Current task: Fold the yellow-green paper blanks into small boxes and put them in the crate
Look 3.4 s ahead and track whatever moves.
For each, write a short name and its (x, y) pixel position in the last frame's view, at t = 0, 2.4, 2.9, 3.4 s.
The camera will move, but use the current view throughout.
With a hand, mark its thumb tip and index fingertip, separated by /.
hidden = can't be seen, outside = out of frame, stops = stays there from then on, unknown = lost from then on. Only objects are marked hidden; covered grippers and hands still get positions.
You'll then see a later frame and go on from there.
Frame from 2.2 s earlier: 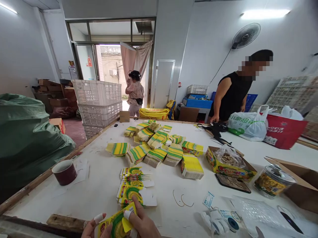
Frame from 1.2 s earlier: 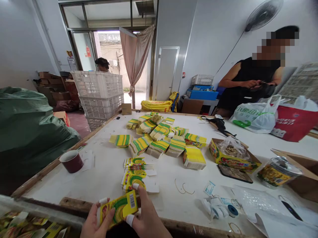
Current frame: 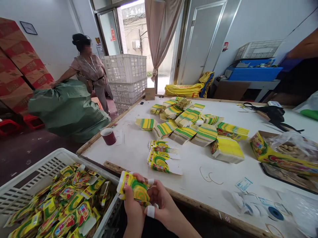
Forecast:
yellow-green paper box: (135, 188) hidden (147, 178) (154, 179)

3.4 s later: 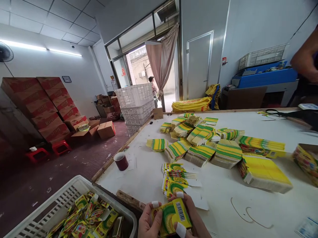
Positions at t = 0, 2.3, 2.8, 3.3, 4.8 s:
yellow-green paper box: (182, 190) hidden hidden (175, 216) hidden

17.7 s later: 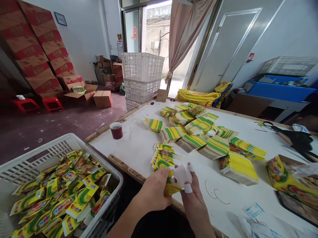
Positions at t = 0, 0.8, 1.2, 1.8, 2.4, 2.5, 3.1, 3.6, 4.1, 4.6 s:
yellow-green paper box: (174, 181) (168, 202) (166, 184) (158, 186) (121, 169) (99, 169) hidden hidden hidden hidden
yellow-green paper box: (163, 165) (163, 165) (163, 165) (163, 165) (163, 165) (165, 167) (146, 183) (165, 186) (164, 190) (168, 187)
left hand: (167, 197)/(172, 174) (161, 215)/(170, 192) (163, 194)/(154, 175) (155, 179)/(151, 175) (117, 164)/(117, 163) (99, 163)/(99, 161) (148, 185)/(155, 172) (151, 175)/(152, 173) (163, 205)/(160, 176) (163, 201)/(161, 180)
right hand: (189, 180)/(190, 165) (172, 190)/(164, 179) (176, 190)/(179, 174) (169, 193)/(162, 184) (165, 179)/(166, 168) (170, 178)/(168, 168) (149, 203)/(155, 180) (166, 186)/(163, 184) (171, 192)/(181, 174) (174, 187)/(181, 172)

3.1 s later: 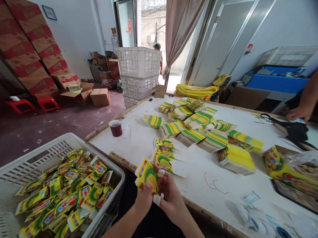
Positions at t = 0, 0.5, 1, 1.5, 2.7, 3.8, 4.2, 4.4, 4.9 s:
yellow-green paper box: (148, 177) (163, 180) (164, 182) (169, 180) (166, 176) (161, 177) (115, 179) hidden hidden
yellow-green paper box: (168, 164) (168, 164) (168, 164) (168, 164) (168, 164) (168, 164) (168, 164) (166, 162) (155, 174)
left hand: (150, 179)/(157, 167) (153, 169)/(154, 167) (166, 197)/(162, 171) (166, 194)/(163, 174) (163, 180)/(155, 167) (158, 172)/(151, 166) (118, 160)/(116, 161) (119, 158)/(116, 154) (147, 175)/(154, 171)
right hand: (152, 195)/(157, 174) (168, 179)/(164, 178) (173, 185)/(182, 167) (175, 180)/(182, 165) (175, 180)/(178, 164) (168, 187)/(168, 180) (169, 173)/(169, 162) (172, 171)/(169, 162) (152, 199)/(157, 178)

